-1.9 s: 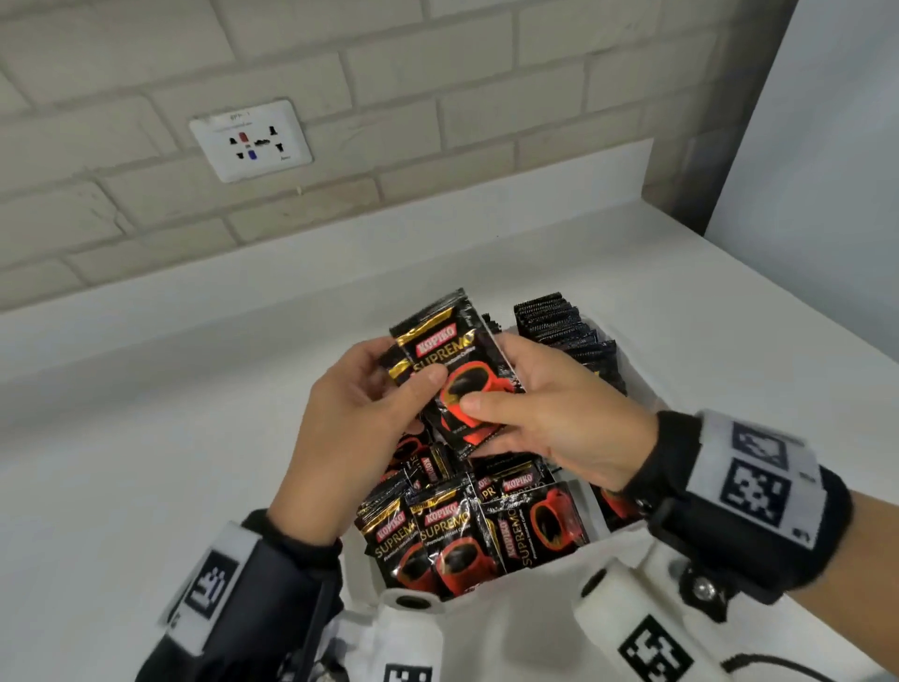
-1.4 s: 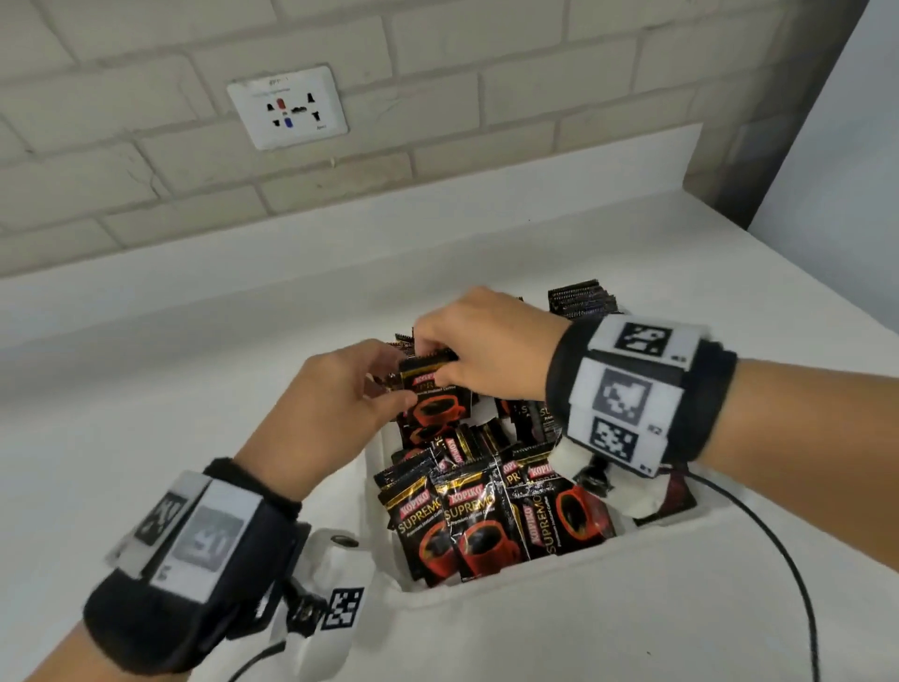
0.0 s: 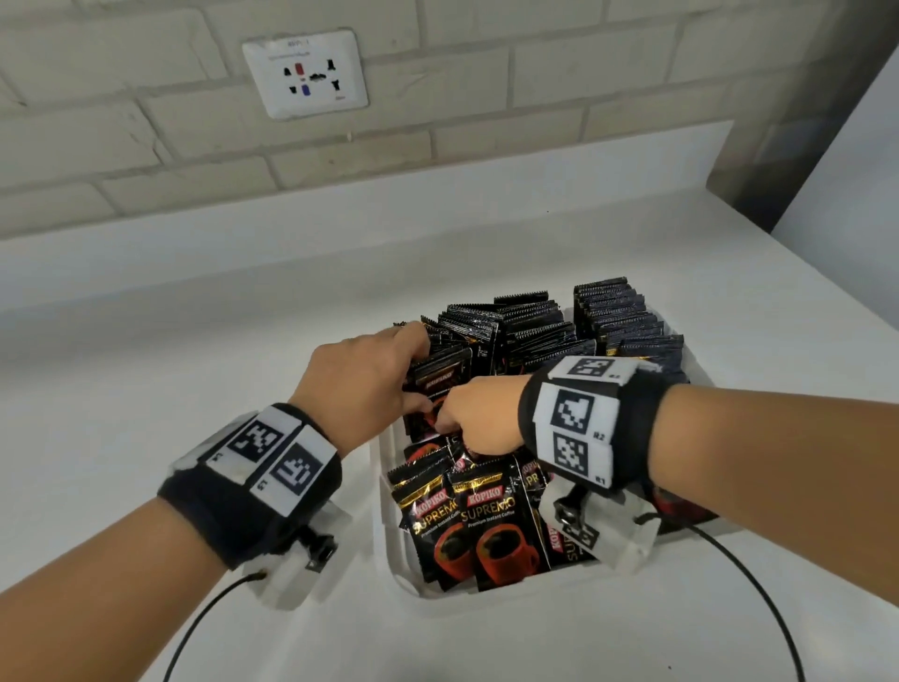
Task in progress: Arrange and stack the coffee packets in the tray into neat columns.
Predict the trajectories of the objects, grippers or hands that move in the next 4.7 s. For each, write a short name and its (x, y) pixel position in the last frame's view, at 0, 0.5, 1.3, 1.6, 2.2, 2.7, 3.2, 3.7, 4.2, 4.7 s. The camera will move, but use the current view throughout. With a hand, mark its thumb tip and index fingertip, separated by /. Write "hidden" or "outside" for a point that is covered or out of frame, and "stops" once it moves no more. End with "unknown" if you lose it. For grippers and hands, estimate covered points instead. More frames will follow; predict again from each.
small stack of black coffee packets: (437, 387) (443, 407) (450, 398) (450, 398) (450, 398) (450, 398) (450, 398) (450, 398) (450, 398) hidden
black Kopiko coffee packet: hidden (605, 428) (605, 428) (605, 428) (605, 428) (605, 428) (605, 428) (613, 450) (669, 394) (571, 375)
left hand: (442, 392)/(425, 344) (428, 392)/(431, 352) (560, 479)/(548, 433) (560, 516)/(541, 449) (542, 500)/(553, 434) (575, 432)/(530, 471) (585, 432)/(575, 440) (609, 432)/(601, 433) (687, 531)/(666, 445) (510, 413)/(520, 373)
right hand: (463, 425)/(446, 430) (508, 328)/(474, 355) (618, 512)/(593, 524) (601, 523)/(572, 535) (612, 401)/(610, 373) (591, 401)/(591, 376) (591, 397)/(597, 392) (574, 390)/(595, 373) (785, 489)/(709, 383) (597, 351)/(566, 322)

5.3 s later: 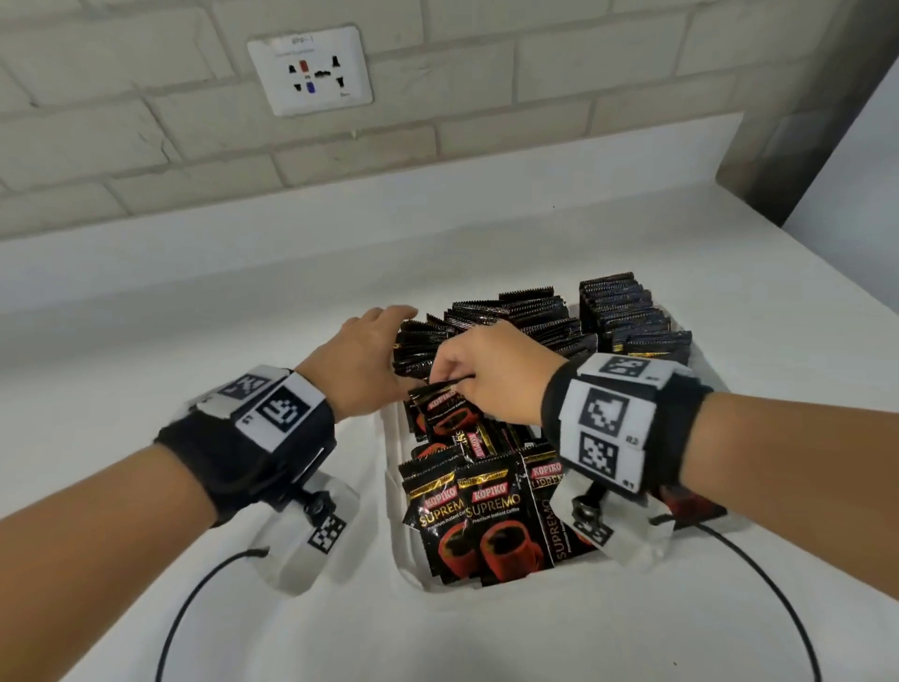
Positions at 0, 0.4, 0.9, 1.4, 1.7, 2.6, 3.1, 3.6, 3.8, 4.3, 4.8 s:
bunch of black coffee packets: (478, 523) (478, 523) (478, 523) (486, 525) (485, 531) (585, 409) (569, 436) (382, 428) (347, 431) (364, 428) (455, 434)
pile of black coffee packets: hidden hidden hidden hidden (611, 534) (611, 534) (611, 534) (611, 534) (577, 522) (491, 536) (554, 549)
left hand: (430, 380)/(413, 304) (416, 373)/(415, 301) (491, 504)/(480, 415) (498, 508)/(489, 463) (485, 520)/(491, 487) (591, 329)/(550, 331) (593, 408)/(595, 394) (428, 469)/(411, 409) (375, 462)/(394, 441) (390, 438)/(415, 440) (495, 426)/(489, 406)
right hand: (461, 372)/(424, 382) (463, 376)/(431, 374) (555, 342)/(533, 330) (695, 441)/(639, 402) (615, 492)/(600, 479) (609, 412)/(600, 373) (570, 433)/(551, 382) (577, 457)/(540, 423) (566, 492)/(538, 465) (496, 521)/(463, 490) (551, 446)/(535, 402)

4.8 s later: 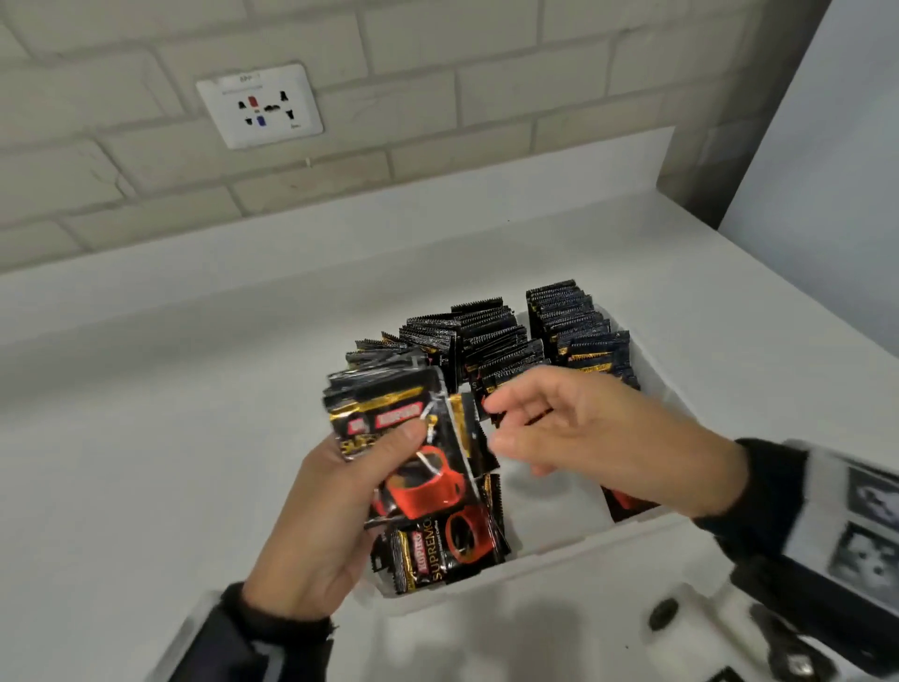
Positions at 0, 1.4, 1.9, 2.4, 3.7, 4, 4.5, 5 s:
bunch of black coffee packets: (400, 443) (438, 406) (451, 437) (326, 402) (481, 411) (462, 408) (455, 405) (363, 376)
black Kopiko coffee packet: hidden (522, 432) (542, 484) (524, 423) hidden hidden hidden hidden
black Kopiko coffee packet: hidden hidden hidden hidden (506, 410) (530, 410) (554, 381) (545, 425)
black Kopiko coffee packet: hidden hidden hidden hidden hidden hidden (480, 401) (382, 362)
left hand: (432, 432)/(432, 414) (501, 438)/(488, 402) (493, 466)/(477, 419) (379, 440)/(368, 394) (539, 451)/(509, 399) (483, 414)/(501, 393) (445, 405)/(460, 390) (347, 389)/(360, 368)
right hand: (479, 446)/(471, 406) (502, 444)/(494, 414) (531, 452)/(514, 425) (512, 396)/(505, 389) (480, 389)/(496, 363) (518, 387)/(508, 359) (541, 365)/(531, 314) (535, 378)/(513, 379)

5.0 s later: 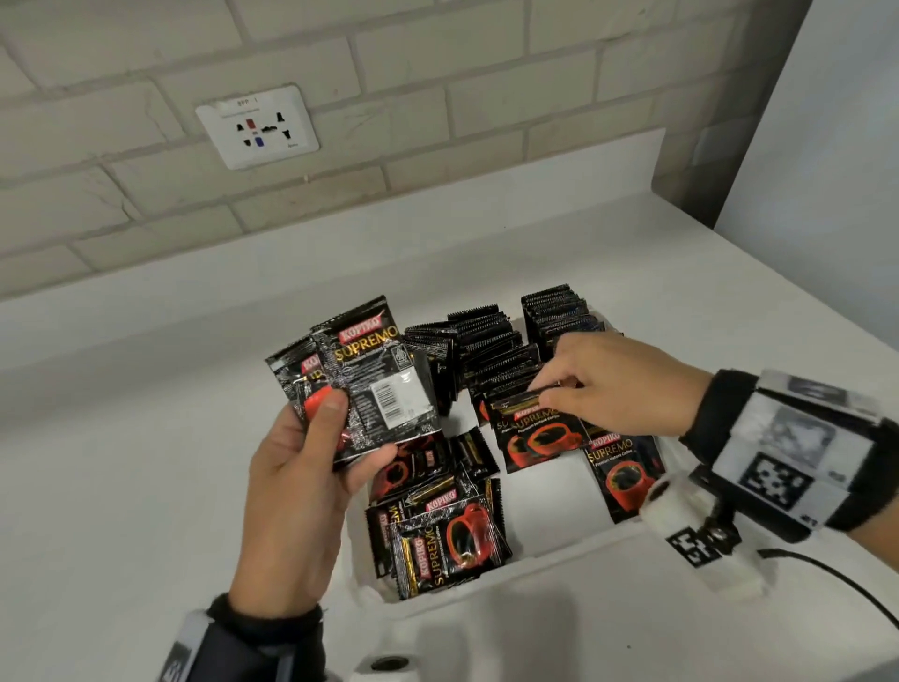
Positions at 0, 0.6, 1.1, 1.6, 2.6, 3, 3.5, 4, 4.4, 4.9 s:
bunch of black coffee packets: (358, 387) (367, 390) (436, 396) (429, 397) (410, 388) (346, 387) (334, 391) (373, 396) (417, 378) (441, 378)
black Kopiko coffee packet: (541, 429) (531, 432) (535, 450) (535, 450) (535, 450) hidden hidden hidden hidden hidden
black Kopiko coffee packet: (377, 373) (383, 381) (456, 390) (477, 321) (508, 407) (534, 451) (539, 453) (543, 476) stops
black Kopiko coffee packet: hidden hidden hidden (447, 408) (427, 398) (359, 390) (348, 391) (397, 402) (511, 338) (503, 353)
left hand: (343, 400)/(356, 379) (348, 416)/(362, 380) (421, 407)/(433, 380) (426, 397)/(441, 375) (423, 396)/(426, 368) (335, 392)/(341, 374) (322, 388)/(328, 375) (352, 400)/(369, 380) (430, 388)/(439, 360) (445, 384)/(476, 370)
right hand: (529, 383)/(509, 384) (536, 385)/(530, 380) (461, 360)/(468, 342) (495, 353)/(504, 343) (478, 360)/(452, 335) (532, 404)/(525, 407) (515, 414)/(523, 406) (494, 364)/(505, 356) (526, 356)/(530, 348) (506, 388)/(512, 390)

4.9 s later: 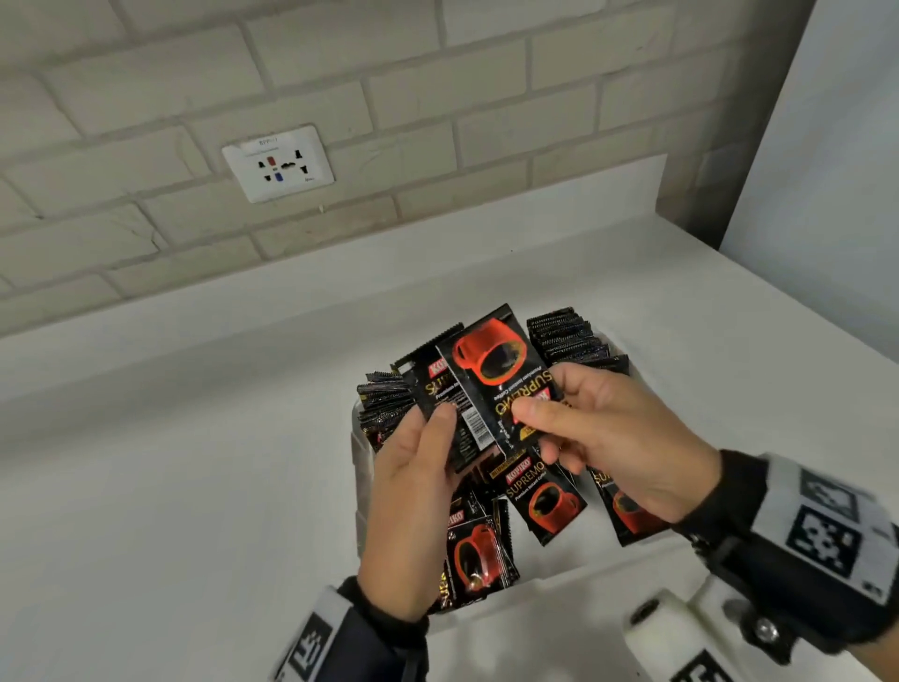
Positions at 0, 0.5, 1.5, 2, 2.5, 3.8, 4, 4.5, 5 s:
bunch of black coffee packets: (447, 401) (447, 450) (457, 419) (481, 440) (494, 459) (505, 266) (512, 265) (435, 281) (399, 342)
black Kopiko coffee packet: (506, 377) (489, 406) (588, 292) (538, 461) (502, 451) (523, 269) (527, 269) (444, 284) (409, 344)
left hand: (450, 407)/(480, 394) (452, 379)/(481, 412) (473, 416)/(476, 398) (469, 414)/(507, 421) (513, 458)/(522, 431) (467, 366)/(453, 330) (458, 359)/(448, 343) (439, 362)/(426, 361) (415, 384)/(407, 374)
right hand: (509, 411)/(515, 412) (502, 408)/(478, 430) (601, 311)/(603, 301) (540, 435)/(532, 430) (479, 451)/(461, 426) (521, 268)/(529, 257) (526, 266)/(534, 255) (440, 270)/(440, 256) (403, 338)/(399, 320)

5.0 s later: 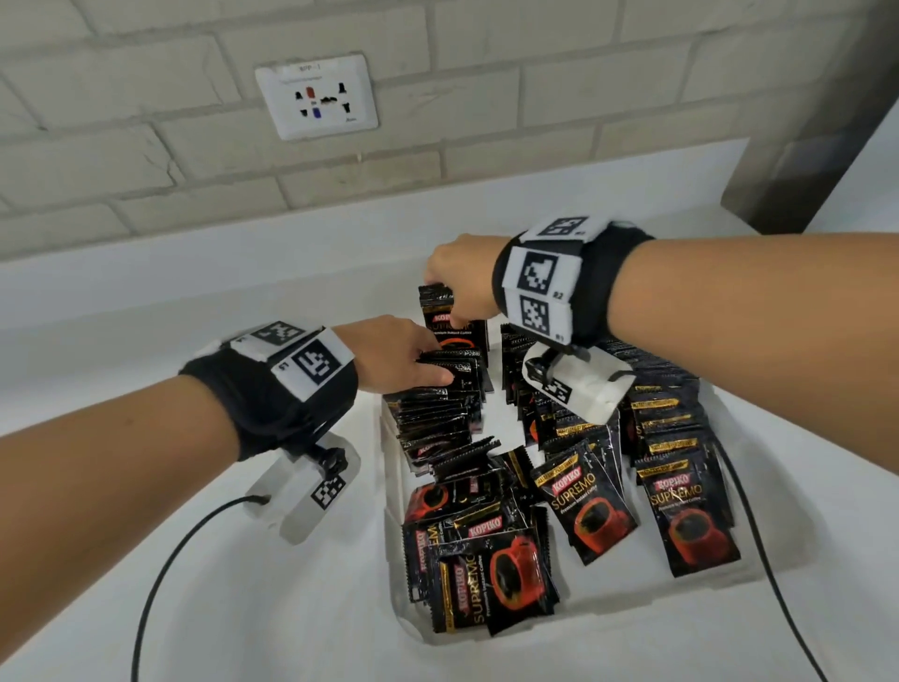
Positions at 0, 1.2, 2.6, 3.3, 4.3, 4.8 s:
bunch of black coffee packets: (452, 323) (435, 339) stops
pile of black coffee packets: (480, 565) (480, 565) (480, 565) (481, 564) (484, 571) (498, 416)
left hand: (459, 370)/(445, 356) (459, 435)/(419, 327) (452, 428)/(422, 336) (462, 427)/(470, 325) (461, 428)/(475, 335) (446, 409)/(454, 329)
right hand: (448, 316)/(442, 295) (464, 315)/(454, 310) (458, 315)/(466, 310) (489, 581)/(440, 511) (482, 612)/(459, 548) (474, 491)/(432, 422)

